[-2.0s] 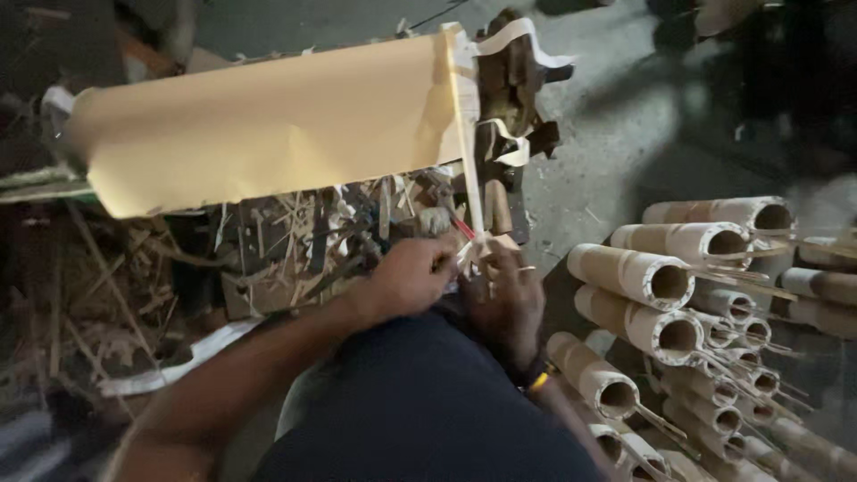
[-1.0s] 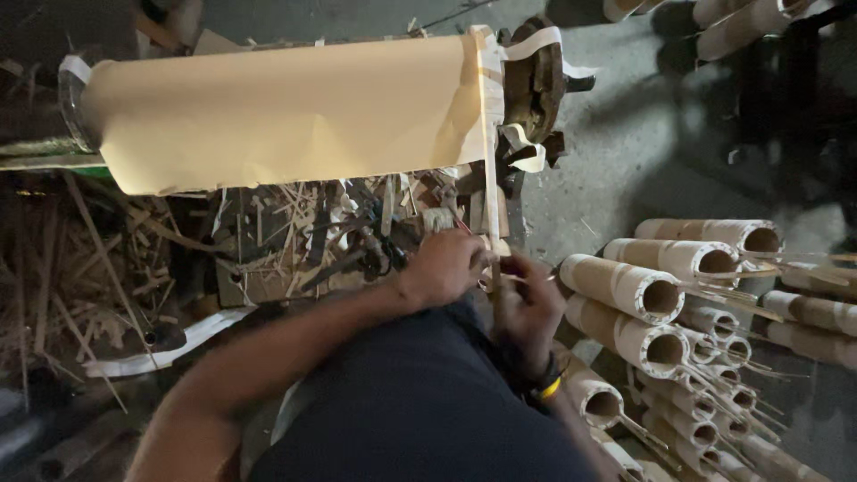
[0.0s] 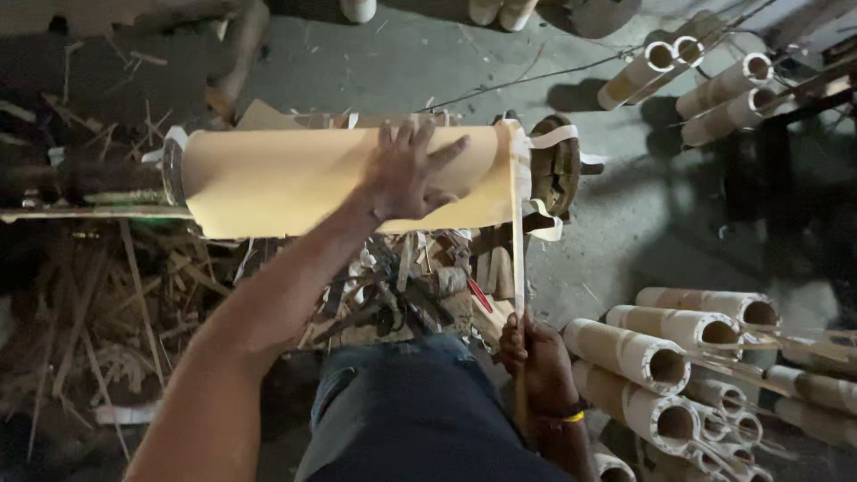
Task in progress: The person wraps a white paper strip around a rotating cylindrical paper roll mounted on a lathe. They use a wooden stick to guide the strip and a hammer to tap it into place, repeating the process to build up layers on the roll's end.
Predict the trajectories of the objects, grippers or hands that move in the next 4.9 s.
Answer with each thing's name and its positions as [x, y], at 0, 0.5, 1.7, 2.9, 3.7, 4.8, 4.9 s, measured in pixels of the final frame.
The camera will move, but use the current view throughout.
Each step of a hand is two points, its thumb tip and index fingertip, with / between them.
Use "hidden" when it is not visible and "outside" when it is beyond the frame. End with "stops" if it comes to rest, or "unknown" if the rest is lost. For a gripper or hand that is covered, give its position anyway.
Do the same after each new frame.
long narrow paperboard strip: [518, 281] [518, 275] [517, 278] hidden [491, 252] [478, 247] [480, 244]
left hand: [462, 204]/[467, 139] [523, 187]/[524, 158] [504, 173]/[512, 149] [370, 309]/[357, 298] [510, 134]/[499, 119] [487, 124]/[475, 114] [492, 123]/[478, 115]
right hand: [530, 311]/[512, 324] [527, 306]/[514, 329] [550, 300]/[505, 318] unknown

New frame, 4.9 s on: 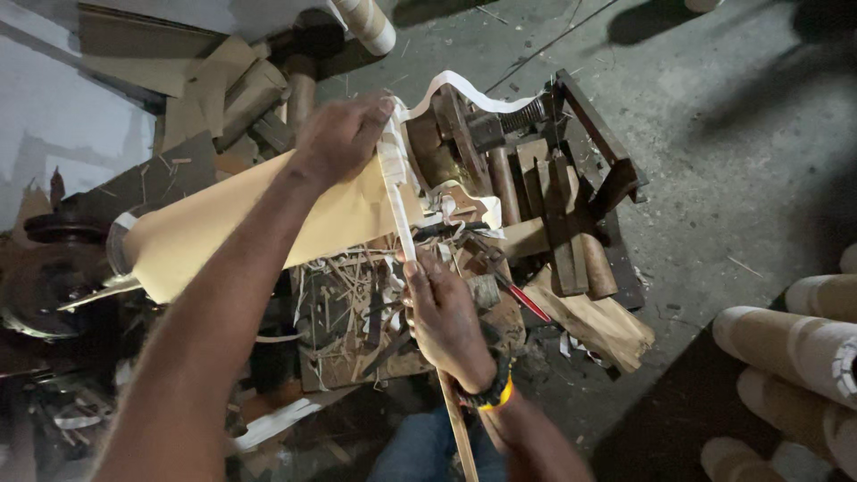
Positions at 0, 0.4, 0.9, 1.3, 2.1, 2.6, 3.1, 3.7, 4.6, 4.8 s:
tan paper roll on lathe mandrel: [261, 221] [262, 206] [254, 206] [261, 202] [259, 210] [252, 207] [269, 211] [266, 216] [269, 221] [267, 223]
long narrow paperboard strip: [408, 252] [403, 224] [405, 221] [407, 224] [403, 200] [398, 197] [409, 215] [412, 229] [407, 229] [404, 261]
left hand: [387, 104]/[388, 101] [385, 130]/[391, 94] [393, 130]/[392, 92] [385, 124]/[396, 89] [406, 117]/[411, 99] [405, 112]/[413, 90] [407, 123]/[408, 114] [341, 183]/[327, 150] [331, 193]/[305, 162] [327, 197]/[302, 165]
right hand: [409, 266]/[393, 261] [401, 236]/[388, 225] [406, 234]/[394, 226] [409, 234]/[400, 236] [411, 200]/[409, 210] [412, 200]/[407, 212] [415, 210]/[424, 243] [419, 229]/[437, 242] [429, 223]/[441, 242] [428, 248]/[441, 262]

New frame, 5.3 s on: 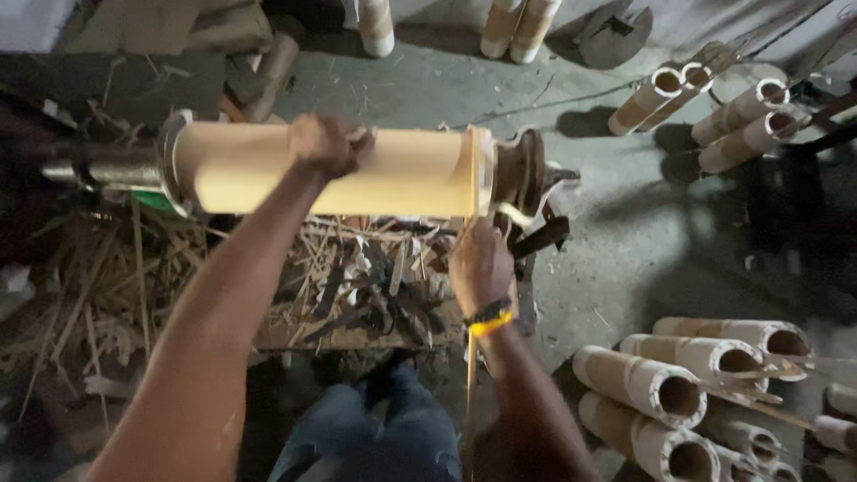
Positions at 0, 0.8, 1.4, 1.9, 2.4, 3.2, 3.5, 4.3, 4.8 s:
tan paper roll on lathe mandrel: [332, 170] [339, 167] [361, 160] stops
long narrow paperboard strip: [477, 221] [490, 339] [465, 258] [472, 265] [472, 221] stops
metal hammer tool with a hole: hidden hidden hidden hidden hidden [465, 320] [463, 281] [463, 288] [495, 274]
left hand: [374, 134]/[360, 127] [376, 165]/[355, 127] [380, 296]/[375, 273] [368, 317]/[366, 317] [357, 308]/[353, 290] [410, 237]/[424, 220] [477, 192]/[490, 182] [474, 194]/[478, 191] [478, 195]/[487, 177]
right hand: [467, 222]/[470, 227] [492, 229]/[496, 225] [477, 285]/[482, 296] [487, 308]/[480, 318] [502, 376]/[488, 381] [446, 328]/[453, 323] [441, 292]/[458, 274] [454, 266]/[467, 258] [472, 266]/[479, 268]

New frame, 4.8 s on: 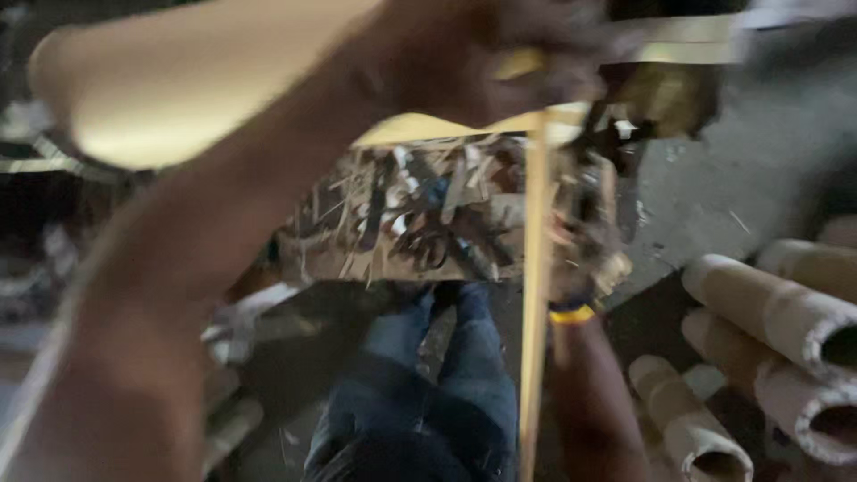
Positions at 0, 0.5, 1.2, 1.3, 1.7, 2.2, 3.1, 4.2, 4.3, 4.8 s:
metal hammer tool with a hole: [584, 214] [558, 346] [540, 335] [536, 332] [605, 329] [675, 314] [674, 337] [596, 314] [589, 312] [565, 309]
flat slotted metal bar: [374, 208] hidden hidden hidden hidden hidden hidden [501, 215] [496, 216] [493, 213]
left hand: [557, 107]/[579, 65] [405, 225]/[386, 206] [355, 276]/[356, 270] [386, 306]/[388, 293] [515, 230]/[520, 185] [557, 219]/[551, 179] [565, 222]/[533, 171] [495, 233]/[497, 207] [491, 240]/[490, 220] [463, 227]/[466, 202]
right hand: [547, 204]/[559, 203] [550, 335]/[541, 349] [524, 335]/[516, 333] [530, 329]/[521, 342] [592, 317]/[576, 327] [647, 344]/[628, 327] [609, 355]/[590, 326] [579, 336]/[562, 313] [580, 344]/[557, 314] [553, 337]/[539, 316]

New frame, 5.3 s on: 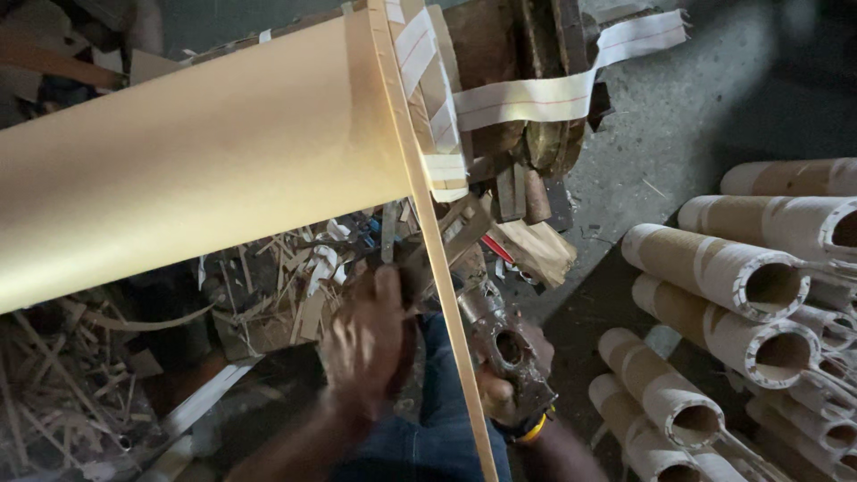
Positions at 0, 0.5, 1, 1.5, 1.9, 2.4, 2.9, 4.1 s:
metal hammer tool with a hole: [503, 344] [515, 335] [523, 336] [528, 287] [541, 340] [505, 330] [485, 306] [532, 275]
flat slotted metal bar: [435, 252] [414, 261] [409, 262] [406, 259] [399, 275] [397, 268] [395, 273] hidden
left hand: [399, 290]/[385, 275] [373, 300]/[360, 279] [363, 314]/[338, 285] [331, 311]/[320, 286] [331, 297]/[320, 272] [344, 302]/[328, 281] [335, 293]/[325, 290] [296, 347]/[280, 316]
right hand: [499, 388]/[480, 348] [514, 383]/[488, 331] [503, 380]/[497, 323] [499, 374]/[500, 308] [502, 393]/[492, 323] [493, 369]/[477, 326] [470, 346]/[472, 293] [455, 289]/[474, 251]

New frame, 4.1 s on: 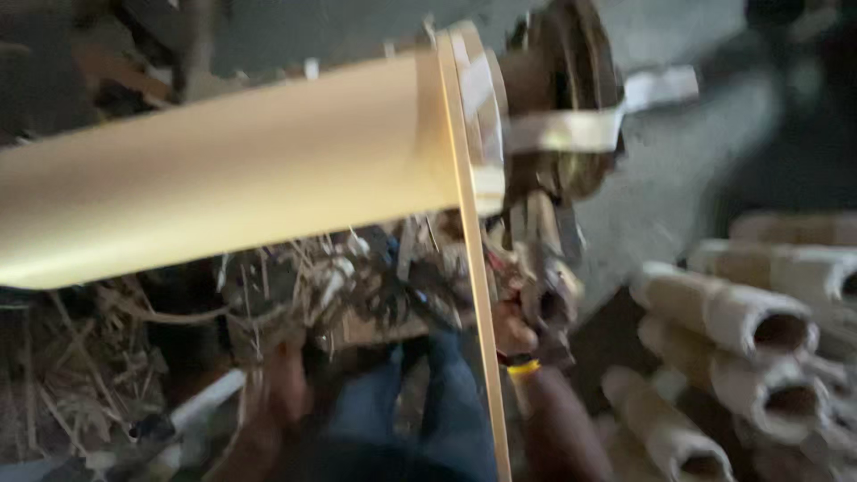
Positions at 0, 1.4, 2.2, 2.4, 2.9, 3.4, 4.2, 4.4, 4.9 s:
tan paper roll on lathe mandrel: [241, 167] [241, 167] [241, 167] [241, 167] [241, 167] [241, 167] [241, 167] [241, 167] [213, 165]
long narrow paperboard strip: [475, 261] [475, 261] [510, 293] [500, 309] [522, 272] [503, 282] [468, 296] [469, 299] [466, 291]
metal hammer tool with a hole: [546, 297] [434, 294] [399, 268] [395, 272] [389, 291] [389, 291] hidden hidden hidden
flat slotted metal bar: hidden [343, 270] [344, 287] [344, 287] [344, 287] [312, 298] [365, 137] [336, 140] [405, 127]
left hand: [308, 355]/[298, 322] [347, 289]/[328, 281] [390, 329]/[378, 326] [388, 308]/[382, 308] [351, 312]/[333, 308] [317, 330]/[298, 302] [399, 215]/[413, 231] [396, 208]/[416, 211] [422, 206]/[435, 215]
right hand: [472, 305]/[491, 272] [430, 313]/[437, 315] [562, 354]/[505, 368] [579, 378]/[550, 430] [579, 375]/[555, 419] [535, 358]/[516, 390] [475, 347]/[464, 381] [478, 348]/[462, 383] [467, 327]/[459, 344]

